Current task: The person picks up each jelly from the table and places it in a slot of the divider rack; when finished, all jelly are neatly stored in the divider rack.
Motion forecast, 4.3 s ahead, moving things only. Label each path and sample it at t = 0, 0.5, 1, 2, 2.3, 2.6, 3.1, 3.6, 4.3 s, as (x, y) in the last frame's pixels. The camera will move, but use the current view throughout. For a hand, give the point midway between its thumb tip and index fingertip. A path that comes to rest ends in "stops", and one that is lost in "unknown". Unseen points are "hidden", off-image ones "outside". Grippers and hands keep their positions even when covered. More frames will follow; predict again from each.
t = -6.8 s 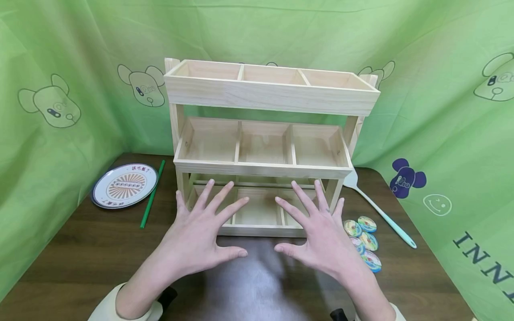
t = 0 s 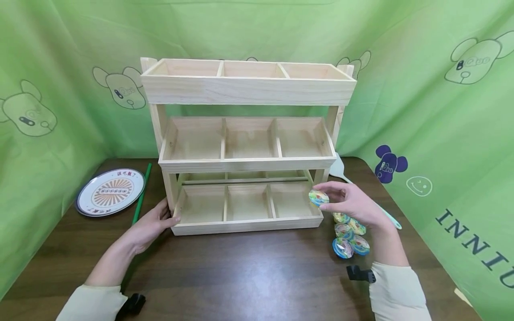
yellow jelly cup: (319, 198) (300, 199) (284, 202) (251, 203) (244, 202) (236, 201) (224, 201) (216, 200) (204, 200)
right hand: (322, 199) (302, 201) (286, 204) (253, 205) (244, 204) (236, 203) (224, 203) (215, 201) (204, 200)

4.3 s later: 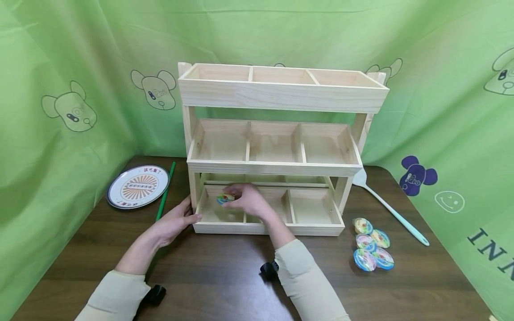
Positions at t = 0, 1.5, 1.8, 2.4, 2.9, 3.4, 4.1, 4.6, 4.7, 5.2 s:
yellow jelly cup: (226, 200) (215, 200) stops
right hand: (225, 200) (214, 202) (213, 202) (213, 201) (222, 194) (245, 198) (303, 202) (325, 204) (330, 203) (354, 206)

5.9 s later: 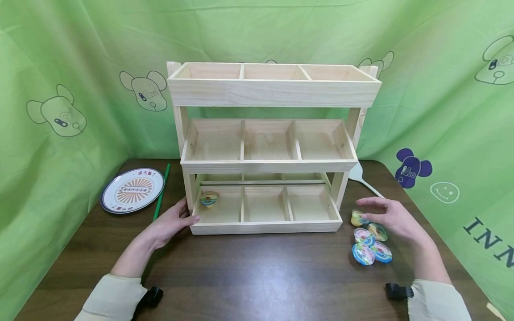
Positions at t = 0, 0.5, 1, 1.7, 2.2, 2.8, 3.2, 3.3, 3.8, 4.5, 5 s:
yellow jelly cup: (360, 218) (356, 217) (356, 216) (357, 215) (358, 210) (353, 209) (343, 207) (340, 207) (323, 206) (299, 203) (285, 202)
right hand: (365, 211) (360, 215) (359, 216) (360, 217) (362, 210) (358, 209) (348, 208) (344, 208) (326, 207) (301, 205) (286, 204)

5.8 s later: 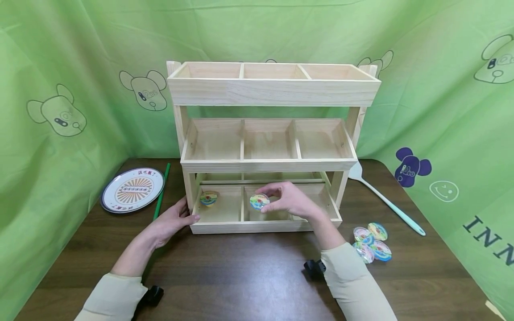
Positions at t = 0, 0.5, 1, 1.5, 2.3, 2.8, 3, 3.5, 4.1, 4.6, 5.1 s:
yellow jelly cup: (259, 202) (246, 203) (236, 204) (228, 206) (222, 208) (217, 211) stops
right hand: (262, 204) (247, 204) (237, 205) (228, 208) (223, 209) (217, 213) (217, 215) (219, 216) (229, 203) (248, 206) (272, 212)

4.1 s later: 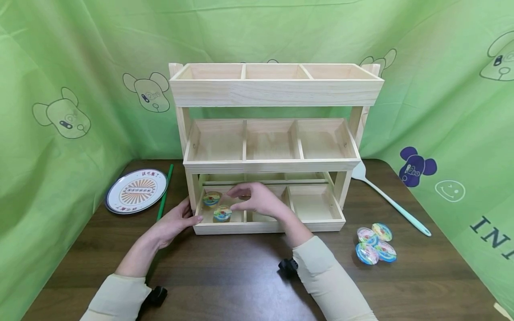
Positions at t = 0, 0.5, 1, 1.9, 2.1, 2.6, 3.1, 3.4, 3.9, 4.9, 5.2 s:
yellow jelly cup: (381, 232) (381, 232) (381, 232) (381, 232) (381, 232) (381, 232) (381, 232) (383, 232) (382, 227) (380, 217) (373, 214)
right hand: (232, 203) (251, 207) (274, 212) (334, 212) (348, 212) (383, 219) (387, 229) (385, 232) (385, 227) (385, 217) (377, 213)

